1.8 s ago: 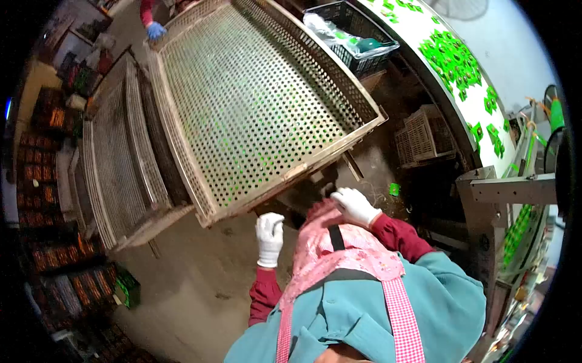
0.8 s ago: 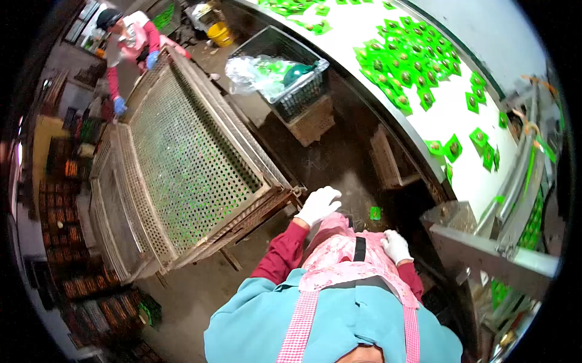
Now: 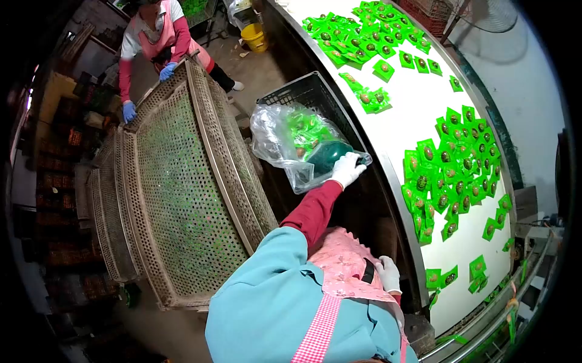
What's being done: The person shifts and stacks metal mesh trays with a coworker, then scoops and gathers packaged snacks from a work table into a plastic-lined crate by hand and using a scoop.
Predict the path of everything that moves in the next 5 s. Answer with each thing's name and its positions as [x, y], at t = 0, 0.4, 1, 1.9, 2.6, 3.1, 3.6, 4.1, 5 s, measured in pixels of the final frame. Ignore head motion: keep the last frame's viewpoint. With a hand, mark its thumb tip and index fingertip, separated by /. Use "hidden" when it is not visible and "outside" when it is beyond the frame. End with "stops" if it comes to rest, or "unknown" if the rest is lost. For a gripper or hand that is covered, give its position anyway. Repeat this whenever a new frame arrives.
perforated metal tray: [180, 181] [180, 181] [180, 181] [170, 283] [155, 266] [158, 261] [161, 253] [170, 268] [186, 257]
left hand: [364, 167]/[358, 157] [355, 176]/[351, 155] [342, 265]/[340, 258] [217, 319]/[212, 315] [196, 307]/[189, 304] [199, 313]/[193, 309] [200, 306]/[195, 302] stops
right hand: [377, 263]/[381, 258] [379, 242]/[382, 236] [372, 245]/[372, 239] [240, 317]/[233, 311] [237, 311]/[236, 306] [243, 309]/[243, 306] [245, 304]/[240, 300] [245, 301]/[241, 297] [232, 306]/[230, 303]

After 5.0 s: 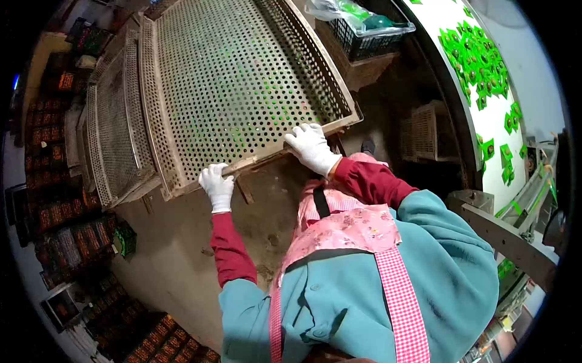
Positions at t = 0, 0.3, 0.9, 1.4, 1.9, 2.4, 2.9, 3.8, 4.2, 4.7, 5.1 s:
perforated metal tray: [235, 77] [235, 77] [233, 80] [236, 79] [220, 82] [215, 86] [221, 88] [215, 65] [241, 48] [250, 50] [249, 52]
left hand: [230, 177]/[225, 166] [229, 175]/[224, 165] [232, 177]/[227, 166] [232, 177]/[227, 166] [230, 172]/[226, 164] [238, 171]/[227, 167] [240, 170]/[228, 163] [228, 161]/[227, 167] [222, 157]/[221, 168] [216, 156]/[222, 169] [217, 152]/[220, 169]
right hand: [292, 147]/[290, 142] [294, 145]/[290, 139] [295, 143]/[293, 138] [297, 144]/[296, 139] [296, 146]/[297, 136] [290, 150]/[298, 137] [288, 153]/[299, 137] [290, 149]/[299, 138] [295, 149]/[303, 139] [297, 147]/[303, 140] [301, 147]/[309, 138]

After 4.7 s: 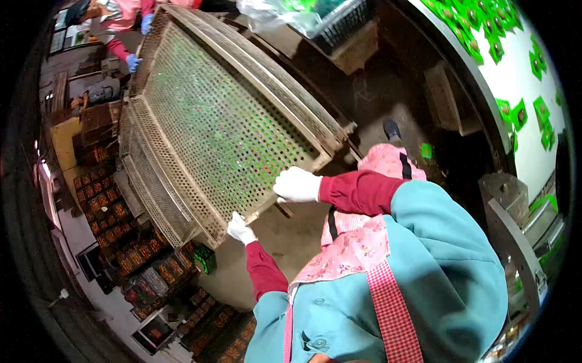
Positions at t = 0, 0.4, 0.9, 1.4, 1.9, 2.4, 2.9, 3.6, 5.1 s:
perforated metal tray: [214, 118] [213, 121] [214, 123] [215, 118] [202, 122] [188, 148] [181, 175] [145, 188] [183, 124]
left hand: [232, 213]/[243, 218] [231, 211]/[241, 218] [232, 211]/[242, 217] [235, 216]/[242, 216] [251, 269]/[252, 266] [211, 244]/[210, 239] [200, 255]/[213, 261] [205, 276]/[208, 275] [176, 237]/[168, 227]
right hand: [282, 201]/[287, 191] [284, 201]/[291, 187] [281, 201]/[288, 185] [309, 107]/[303, 105] [342, 102]/[336, 99] [292, 212]/[285, 197] [265, 270]/[267, 250] [267, 279]/[266, 267] [222, 120]/[223, 110]

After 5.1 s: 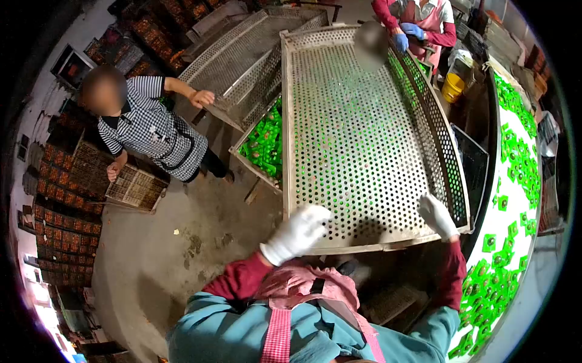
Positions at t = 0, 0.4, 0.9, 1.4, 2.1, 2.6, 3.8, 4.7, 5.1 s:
perforated metal tray: [359, 136] [355, 108] [346, 83] [351, 82] [326, 76] [311, 88] [284, 93] [269, 90] [266, 88]
left hand: [324, 228]/[328, 214] [213, 196]/[215, 190] [195, 205]/[198, 201] [212, 212]/[215, 210] [195, 254]/[197, 250] [200, 249]/[201, 245] [196, 249]/[200, 237] [200, 208]/[202, 197] [208, 192]/[207, 177]
right hand: [421, 208]/[421, 200] [286, 143]/[299, 139] [352, 156]/[359, 144] [416, 131]/[411, 132] [219, 111]/[224, 110] [217, 148]/[220, 139] [235, 184]/[247, 162] [231, 184]/[236, 171] [231, 188]/[236, 175]

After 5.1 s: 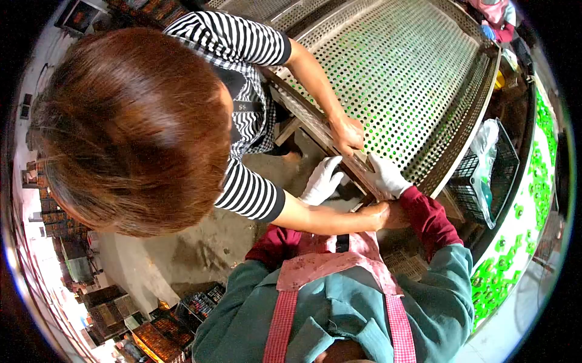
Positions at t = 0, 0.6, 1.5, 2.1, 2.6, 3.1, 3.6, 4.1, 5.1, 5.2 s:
perforated metal tray: [396, 82] [392, 94] [399, 79] [383, 94] [387, 91] [405, 74] [405, 73] [399, 67] [407, 74] [406, 75]
left hand: [341, 174]/[340, 159] [323, 256]/[329, 247] [357, 154]/[350, 152] [369, 163]/[360, 160] [387, 185]/[373, 181] [381, 185]/[371, 183] [377, 184]/[369, 182] [379, 185]/[369, 184] [320, 149]/[334, 138] [317, 147]/[328, 138]
right hand: [366, 173]/[370, 162] [417, 177]/[414, 173] [375, 188]/[384, 186] [435, 235]/[439, 230] [426, 232]/[425, 226] [422, 215]/[421, 211] [424, 220]/[423, 216] [423, 232]/[429, 229] [374, 202]/[382, 200] [373, 201]/[382, 199]

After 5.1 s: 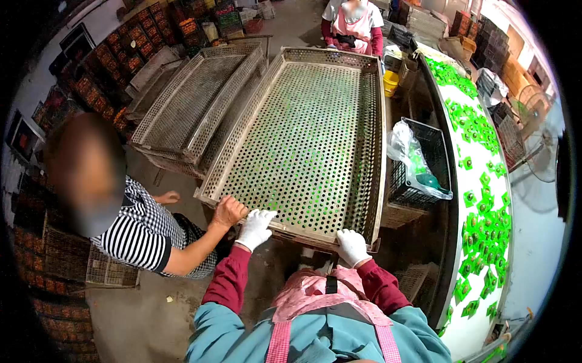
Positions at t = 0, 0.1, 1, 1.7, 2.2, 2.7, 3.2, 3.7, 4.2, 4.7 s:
perforated metal tray: [311, 141] [311, 142] [306, 140] [299, 158] [307, 153] stops
left hand: [267, 228]/[274, 213] [264, 227]/[269, 215] [240, 210]/[255, 222] [253, 311]/[251, 312] [272, 317]/[268, 321] [282, 339]/[281, 339] [280, 327]/[279, 324] [284, 328]/[281, 325] [298, 327]/[298, 327] [311, 323]/[315, 325]
right hand: [335, 246]/[341, 239] [334, 246]/[341, 239] [333, 244]/[339, 239] [335, 231]/[335, 220] [387, 234]/[390, 226] [419, 239]/[418, 235] [403, 264]/[402, 260] [387, 260]/[389, 254] [386, 261]/[384, 257] [390, 264]/[391, 261]

